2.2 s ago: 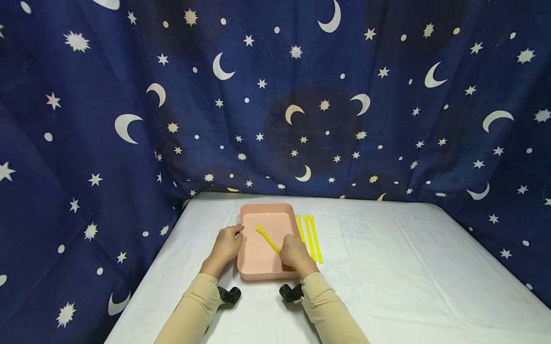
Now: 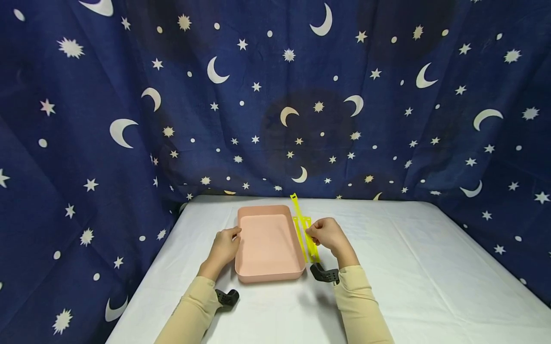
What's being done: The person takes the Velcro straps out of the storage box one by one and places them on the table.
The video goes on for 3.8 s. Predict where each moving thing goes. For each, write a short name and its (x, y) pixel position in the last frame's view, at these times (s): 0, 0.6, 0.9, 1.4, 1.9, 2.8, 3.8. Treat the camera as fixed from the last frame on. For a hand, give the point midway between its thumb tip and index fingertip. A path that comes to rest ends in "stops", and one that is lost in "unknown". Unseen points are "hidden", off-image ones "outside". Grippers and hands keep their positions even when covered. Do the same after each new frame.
yellow Velcro strap: (305, 226) (313, 225) (314, 231) (318, 237) stops
right hand: (318, 234) (325, 235) (326, 241) (328, 245) (330, 247) stops

